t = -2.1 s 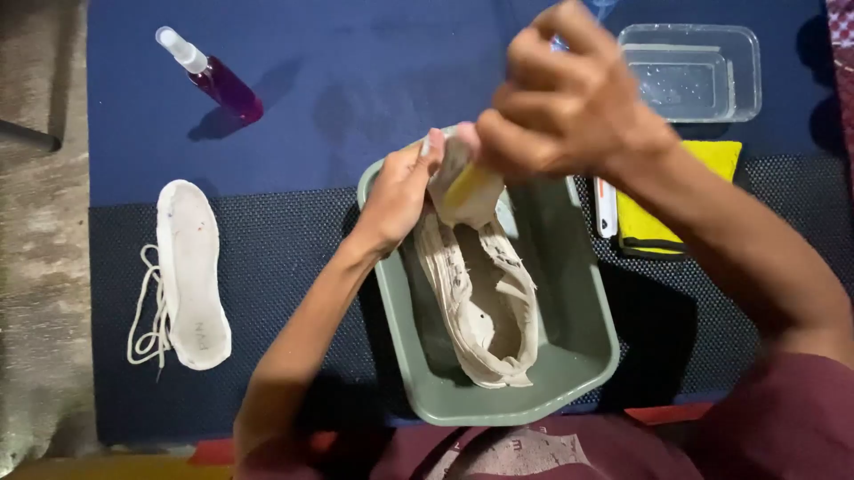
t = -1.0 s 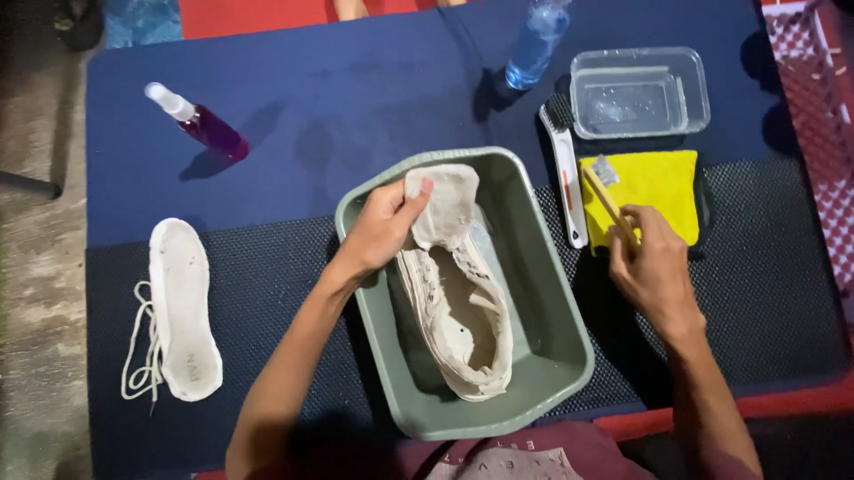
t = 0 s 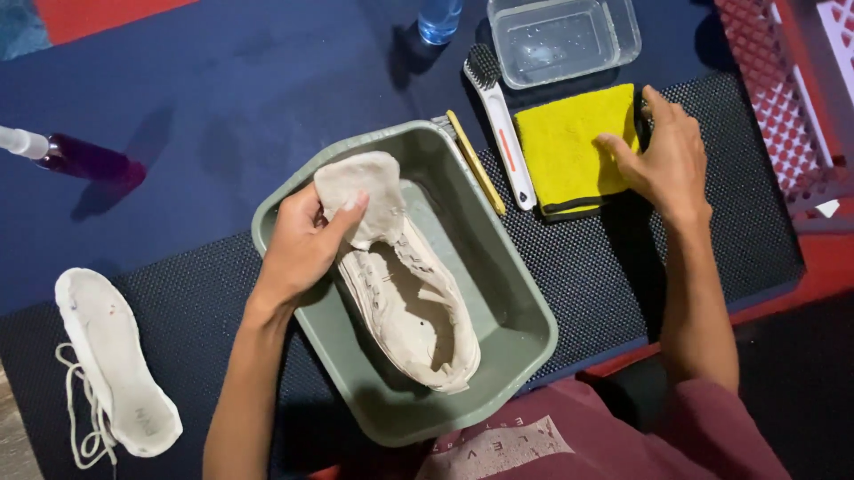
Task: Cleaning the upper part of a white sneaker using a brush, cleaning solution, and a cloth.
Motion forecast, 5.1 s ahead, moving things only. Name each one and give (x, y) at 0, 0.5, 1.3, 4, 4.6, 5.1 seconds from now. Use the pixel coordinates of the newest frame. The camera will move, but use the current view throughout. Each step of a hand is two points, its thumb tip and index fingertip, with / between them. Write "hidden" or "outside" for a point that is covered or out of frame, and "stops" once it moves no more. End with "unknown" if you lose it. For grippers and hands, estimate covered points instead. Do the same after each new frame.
white sneaker: (398, 272) (399, 273) (394, 280) (393, 275) (382, 277) (382, 284)
yellow and gray cloth: (579, 151) (592, 145) (661, 150) hidden (463, 279) (401, 187)
left hand: (362, 197)/(366, 206) (371, 207)/(371, 184) (365, 210)/(364, 184) (365, 206)/(366, 181) (354, 191)/(359, 207) (333, 178)/(355, 198)
right hand: (599, 139)/(651, 87) (638, 121)/(659, 113) (755, 114)/(748, 90) unknown

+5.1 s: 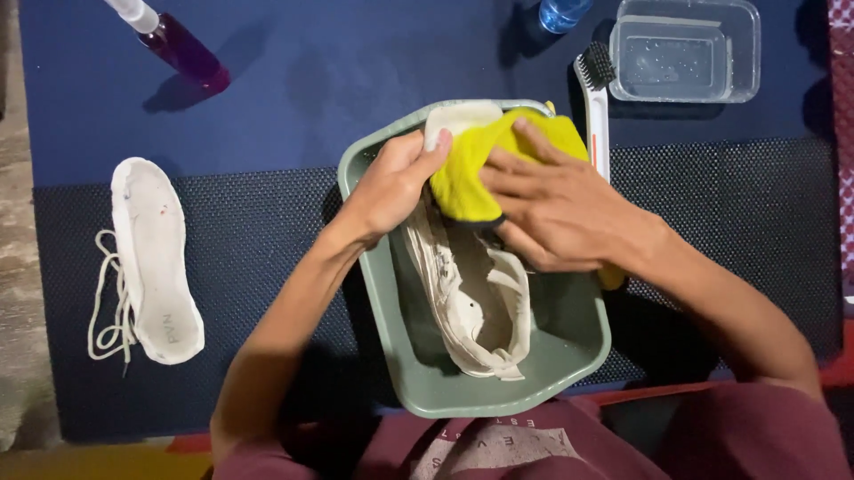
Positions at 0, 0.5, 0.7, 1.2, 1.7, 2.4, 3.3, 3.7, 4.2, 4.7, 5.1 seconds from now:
white sneaker: (462, 253) (446, 260) (464, 266) (461, 251) (468, 260) (471, 259) (469, 255) (466, 267) (464, 252) (463, 271) (466, 263)
yellow and gray cloth: (504, 163) (515, 184) (504, 169) (492, 147) (507, 170) (498, 159) (679, 131) (523, 191) (514, 162) (498, 170) (473, 175)
left hand: (449, 133)/(457, 160) (439, 124)/(430, 153) (427, 128)/(454, 173) (421, 142)/(410, 180) (430, 133)/(480, 176) (430, 158)/(474, 143) (474, 182)/(482, 152) (441, 130)/(441, 179) (433, 120)/(465, 152) (412, 101)/(487, 151) (392, 118)/(476, 143)
right hand: (498, 232)/(482, 201) (517, 274)/(505, 242) (474, 262)/(448, 214) (479, 195)/(474, 159) (481, 249)/(447, 234) (470, 220)/(438, 202) (678, 159)/(691, 157) (499, 255)/(454, 222) (520, 164)/(496, 158) (459, 222)/(433, 203) (517, 130)/(465, 96)

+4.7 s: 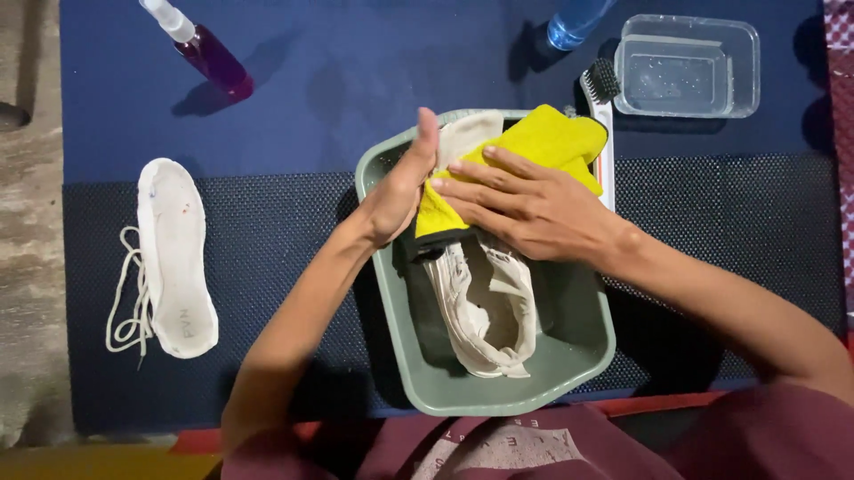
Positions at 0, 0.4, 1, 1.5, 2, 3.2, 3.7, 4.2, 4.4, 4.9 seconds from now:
yellow and gray cloth: (510, 171) (485, 175) (523, 140) (619, 150) (671, 178) (537, 184) (511, 139) (531, 189) (518, 167) (519, 165)
left hand: (435, 100)/(502, 149) (414, 116)/(489, 145) (432, 116)/(499, 121) (450, 124)/(454, 122) (456, 118)/(459, 129) (447, 133)/(475, 140) (421, 93)/(463, 113) (438, 105)/(499, 122) (460, 124)/(479, 128) (426, 106)/(506, 124)
right hand: (471, 219)/(446, 201) (528, 134)/(480, 100) (480, 215)/(446, 183) (681, 98)/(700, 164) (708, 211)/(739, 206) (529, 257)/(514, 247) (489, 183)/(487, 192) (522, 235)/(509, 232) (510, 212)/(493, 213) (504, 221)/(500, 225)

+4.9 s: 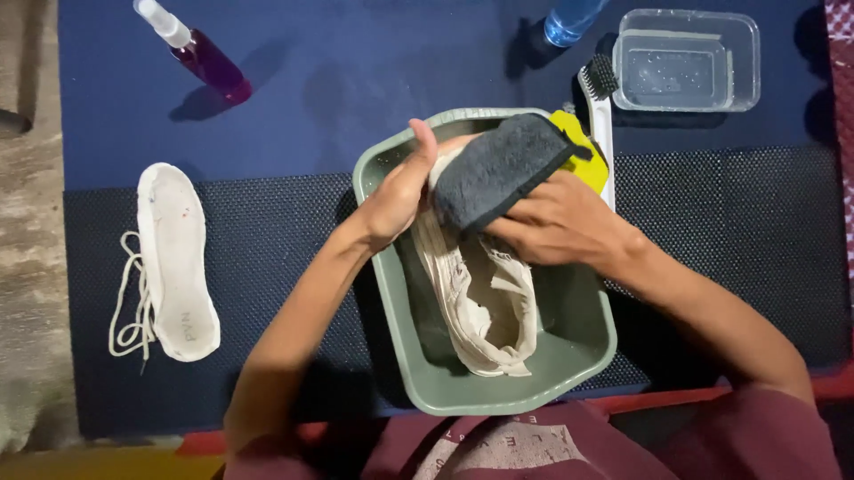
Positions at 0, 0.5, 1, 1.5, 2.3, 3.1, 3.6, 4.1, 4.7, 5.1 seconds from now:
white sneaker: (472, 259) (475, 261) (476, 263) (477, 263) (473, 253) (478, 242) (483, 243) (482, 244) (473, 243) (468, 245)
yellow and gray cloth: (516, 167) (533, 152) (528, 163) (534, 170) (544, 196) (757, 193) (719, 252) stops
left hand: (420, 112)/(503, 127) (399, 180)/(440, 160) (472, 227)/(471, 242) (467, 212)/(472, 207) (462, 141)/(479, 166) (469, 155)/(442, 87) (467, 190)/(462, 162) (449, 283)/(447, 260) (408, 167)/(413, 130) (377, 172)/(407, 131)
right hand: (503, 223)/(499, 227) (488, 207)/(489, 207) (518, 186)/(501, 180) (547, 214)/(560, 169) (539, 262)/(547, 254) (827, 203)/(821, 194) (712, 213)/(718, 204) (529, 280)/(512, 237) (524, 283)/(547, 286) (533, 263)/(544, 254)

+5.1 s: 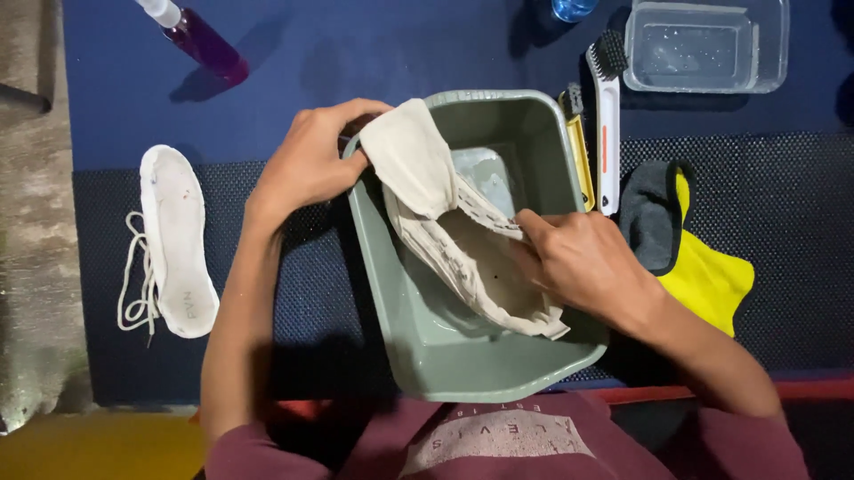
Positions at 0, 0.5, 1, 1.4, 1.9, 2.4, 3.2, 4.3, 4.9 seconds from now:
white sneaker: (456, 229) (477, 221) (445, 224) (429, 234) (457, 220) (461, 223) (460, 222) (448, 179) (457, 182)
green plastic basin: (475, 247) (473, 245) (474, 222) (458, 219) (455, 216) (455, 216) (456, 214) (448, 192) (446, 194)
left hand: (363, 153)/(395, 110) (368, 146)/(366, 148) (302, 244)/(316, 243) (327, 299)/(302, 251) (451, 254)/(465, 155) (444, 264)/(461, 175) (431, 250)/(458, 175) (462, 209)/(433, 169) (474, 206)/(517, 135)
right hand: (526, 250)/(537, 241) (547, 214)/(562, 207) (493, 201)/(500, 176) (484, 195)/(469, 166) (536, 195)/(514, 183) (530, 217)/(545, 163) (574, 117)/(552, 86) (495, 236)/(515, 243) (516, 243)/(503, 214)

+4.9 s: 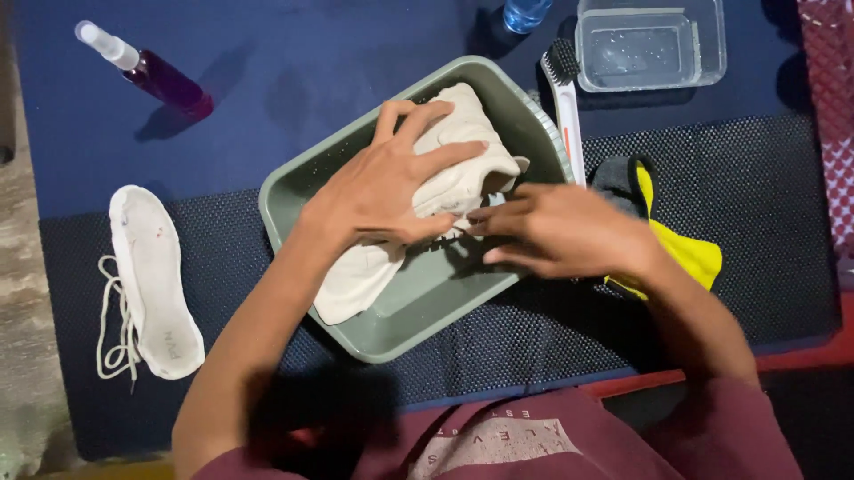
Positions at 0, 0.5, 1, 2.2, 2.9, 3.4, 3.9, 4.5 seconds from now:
white sneaker: (427, 197) (413, 194) (410, 216) (415, 216) (409, 217) (411, 214) (418, 211) (419, 211)
blue spray bottle: (527, 15) (527, 15) (549, 23) (582, 205) (549, 198) (523, 78) outside outside
left hand: (447, 218)/(480, 147) (439, 203)/(473, 145) (432, 201)/(465, 143) (451, 224)/(478, 156) (449, 218)/(474, 152) (447, 218)/(472, 143) (454, 229)/(479, 148) (454, 228)/(478, 147)

